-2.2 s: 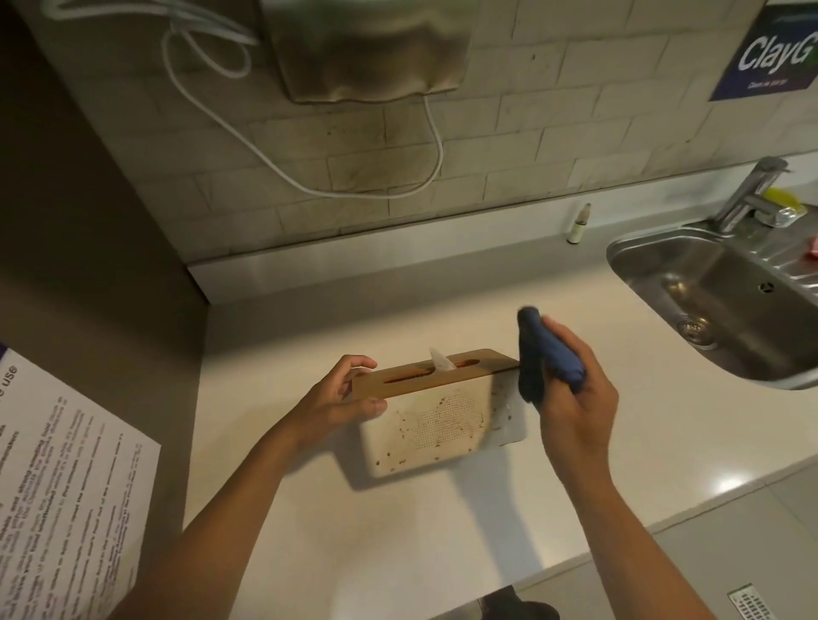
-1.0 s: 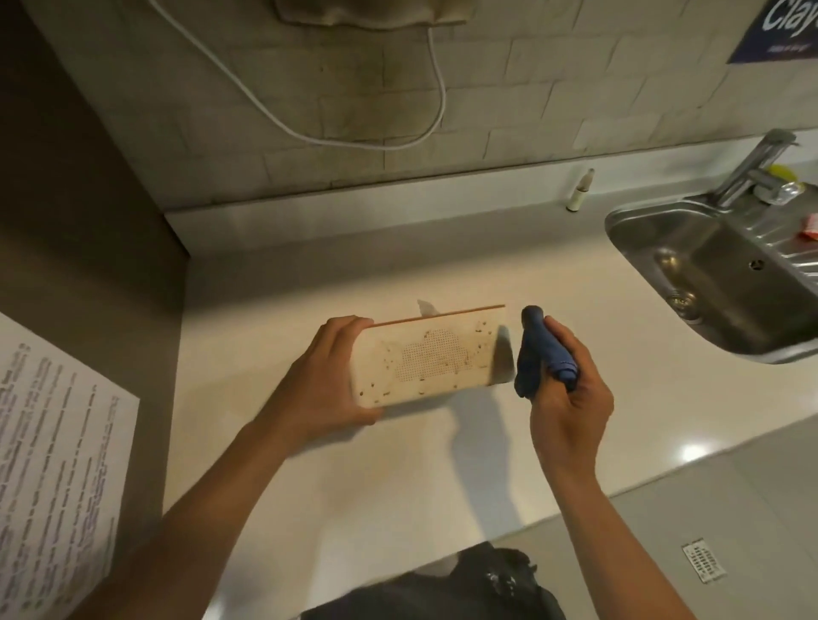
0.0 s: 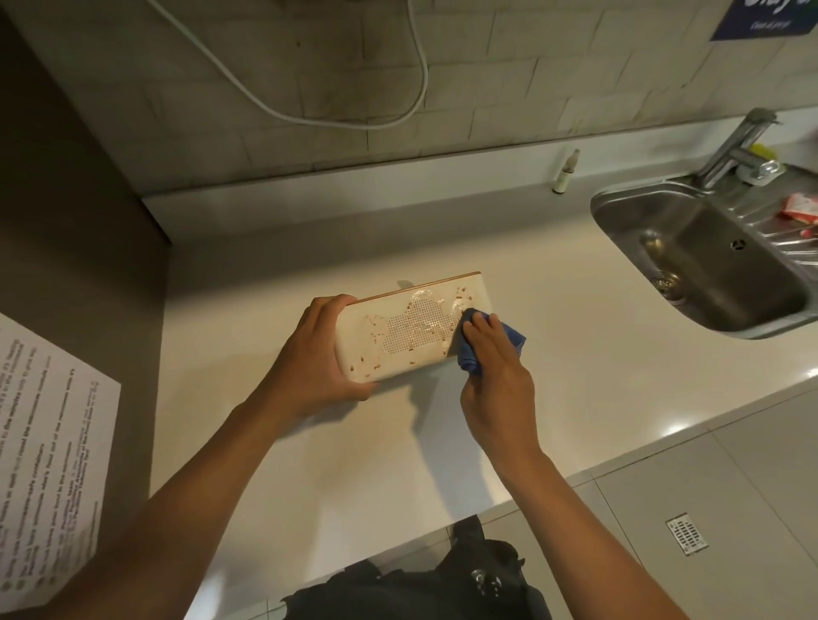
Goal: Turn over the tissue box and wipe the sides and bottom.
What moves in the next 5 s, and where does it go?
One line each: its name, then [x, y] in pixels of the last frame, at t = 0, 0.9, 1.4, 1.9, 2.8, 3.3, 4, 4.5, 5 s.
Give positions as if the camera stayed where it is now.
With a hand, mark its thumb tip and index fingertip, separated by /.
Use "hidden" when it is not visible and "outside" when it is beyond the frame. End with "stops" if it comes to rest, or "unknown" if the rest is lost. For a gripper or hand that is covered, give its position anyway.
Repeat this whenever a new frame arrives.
blue cloth: [487, 340] [482, 338] [481, 338] [485, 312] [473, 298] [466, 292] [464, 304] [463, 295] [413, 325]
right hand: [476, 368]/[473, 323] [474, 376]/[466, 333] [474, 374]/[468, 332] [482, 335]/[479, 298] [459, 324]/[459, 286] [443, 314]/[445, 278] [449, 341]/[441, 301] [440, 316]/[436, 283] [407, 363]/[389, 318]

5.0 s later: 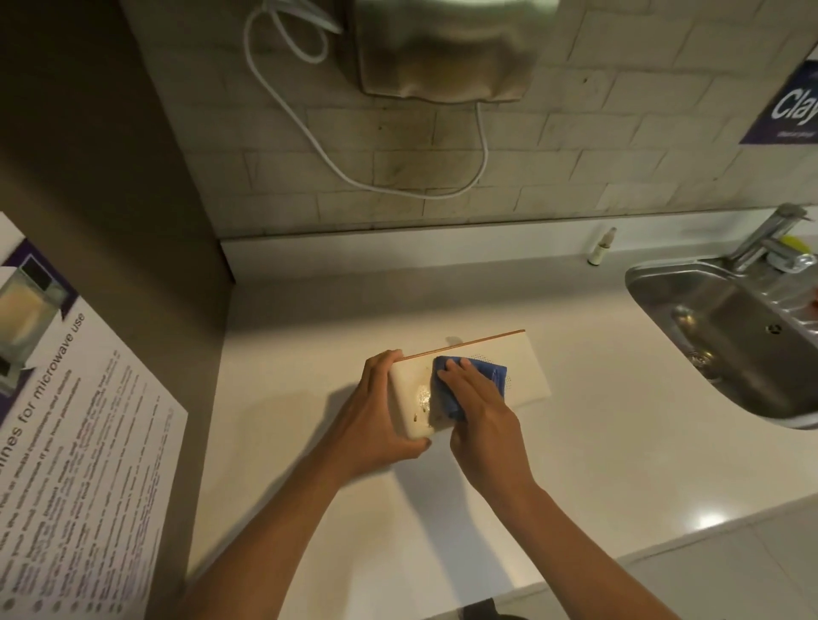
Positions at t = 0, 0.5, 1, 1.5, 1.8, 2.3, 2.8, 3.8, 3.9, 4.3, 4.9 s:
blue cloth: [467, 384] [451, 376] [439, 395] [446, 395] [429, 393] [436, 410] [442, 414] [468, 409] [452, 419] [445, 417] [475, 411]
right hand: [457, 420]/[445, 374] [430, 414]/[423, 367] [430, 440]/[413, 393] [438, 436]/[422, 395] [411, 438]/[399, 391] [424, 459]/[406, 415] [436, 439]/[413, 408] [457, 447]/[443, 403] [441, 462]/[423, 416] [432, 460]/[415, 417] [468, 452]/[452, 407]

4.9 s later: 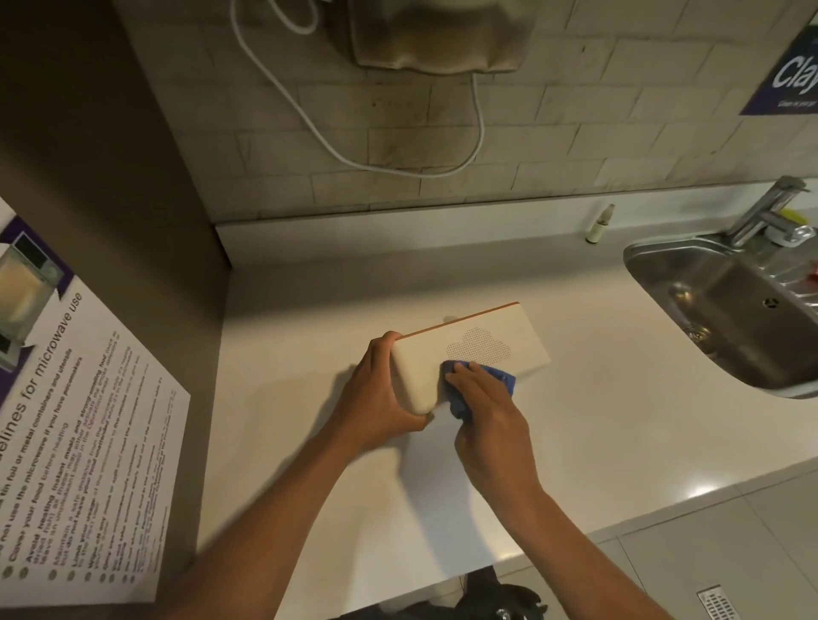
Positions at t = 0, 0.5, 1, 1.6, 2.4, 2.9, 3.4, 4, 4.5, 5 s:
blue cloth: [474, 386] [482, 410] [539, 351] [519, 379] [527, 366] [524, 361] [530, 353] [501, 374] [524, 351] [500, 344]
right hand: [468, 426]/[452, 383] [493, 407]/[463, 384] [532, 365]/[514, 335] [532, 368]/[525, 347] [535, 359]/[544, 344] [507, 412]/[528, 341] [515, 383]/[520, 338] [506, 400]/[502, 363] [517, 383]/[514, 345] [493, 380]/[478, 341]

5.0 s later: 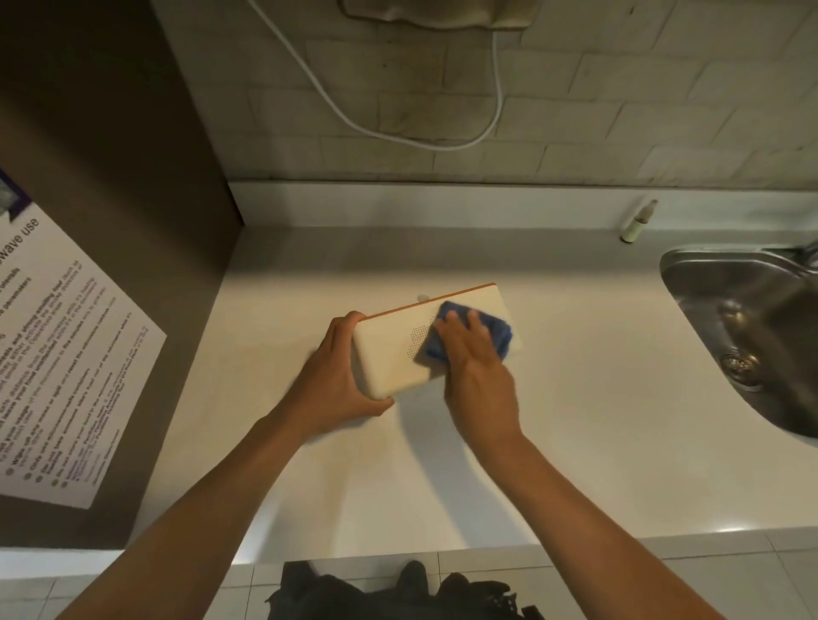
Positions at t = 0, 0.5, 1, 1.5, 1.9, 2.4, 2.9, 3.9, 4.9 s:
blue cloth: [469, 332] [467, 328] [461, 315] [414, 324] [390, 340] [392, 369] [405, 375] [496, 313] [475, 305]
left hand: [397, 407]/[369, 321] [397, 407]/[372, 322] [394, 404]/[370, 323] [395, 402]/[369, 322] [395, 401]/[364, 325] [397, 384]/[373, 324] [406, 394]/[374, 324] [402, 407]/[373, 323] [403, 410]/[373, 325]
right hand: [456, 368]/[446, 326] [457, 364]/[444, 326] [445, 346]/[440, 310] [393, 349]/[381, 323] [371, 382]/[363, 348] [371, 406]/[365, 377] [382, 419]/[378, 385] [475, 336]/[473, 299] [449, 319]/[441, 315]

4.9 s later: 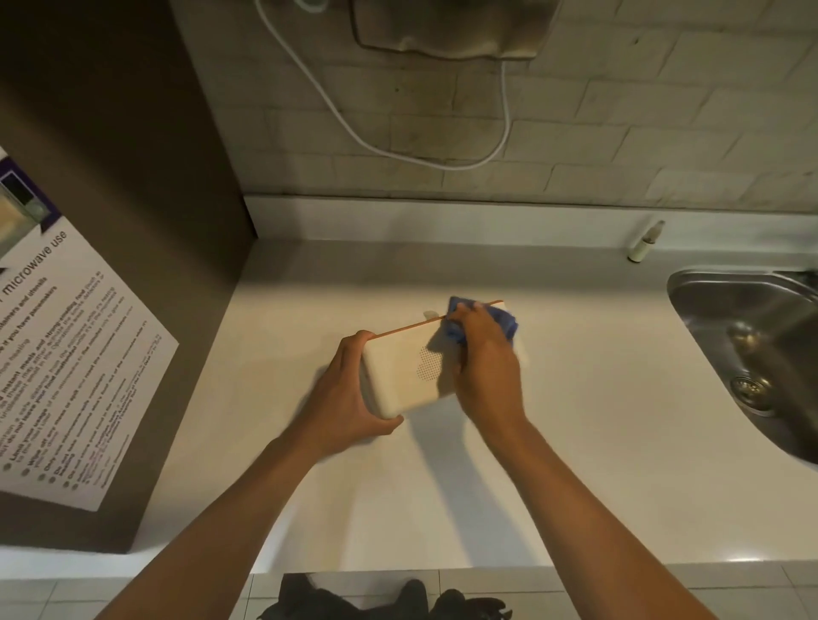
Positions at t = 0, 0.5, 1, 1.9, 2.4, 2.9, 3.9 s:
white tissue box with wooden lid: [442, 358] [446, 355] [444, 352] [445, 353] [442, 355] [441, 354] [446, 335]
blue cloth: [479, 322] [409, 359] [410, 349] [468, 370] [501, 359] [507, 318] [498, 330]
left hand: [405, 424]/[379, 339] [407, 416]/[384, 344] [401, 412]/[377, 341] [412, 419]/[378, 337] [410, 420]/[381, 336] [406, 420]/[379, 335] [439, 389]/[429, 269]
right hand: [453, 335]/[445, 331] [402, 390]/[388, 360] [394, 383]/[384, 349] [457, 403]/[440, 371] [480, 379]/[473, 353] [487, 326]/[475, 311] [506, 344]/[506, 298]

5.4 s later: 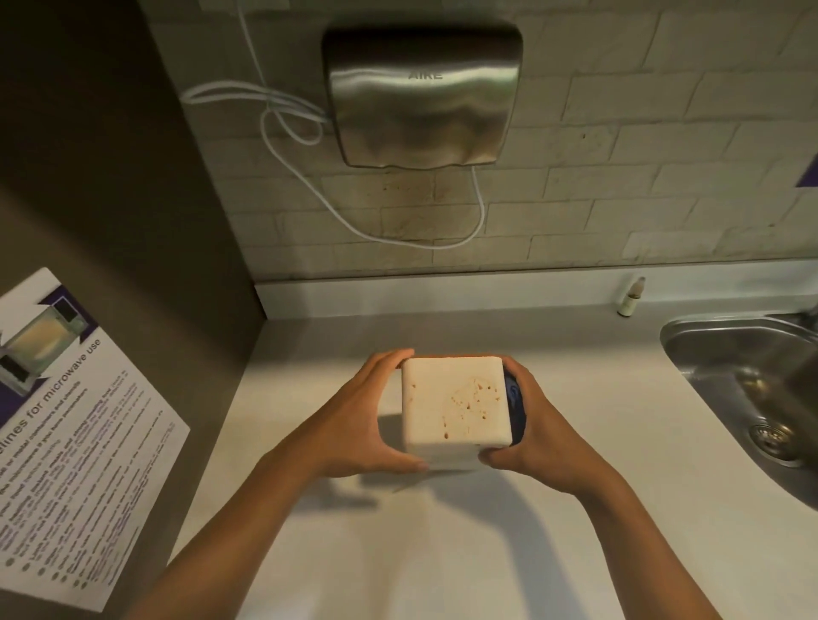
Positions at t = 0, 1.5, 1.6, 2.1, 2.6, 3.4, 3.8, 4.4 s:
blue cloth: [515, 407] [515, 440] [516, 454] [507, 447] [492, 414] [502, 435] [510, 432] [503, 418]
left hand: [432, 471]/[418, 351] [461, 475]/[433, 370] [460, 476]/[433, 370] [459, 478]/[432, 373] [454, 469]/[426, 368] [458, 471]/[428, 370] [456, 469]/[428, 370] [457, 479]/[430, 373]
right hand: [473, 459]/[486, 365] [523, 456]/[517, 409] [517, 473]/[516, 424] [510, 480]/[504, 421] [487, 449]/[477, 392] [502, 461]/[494, 414] [510, 457]/[508, 407] [509, 448]/[497, 400]

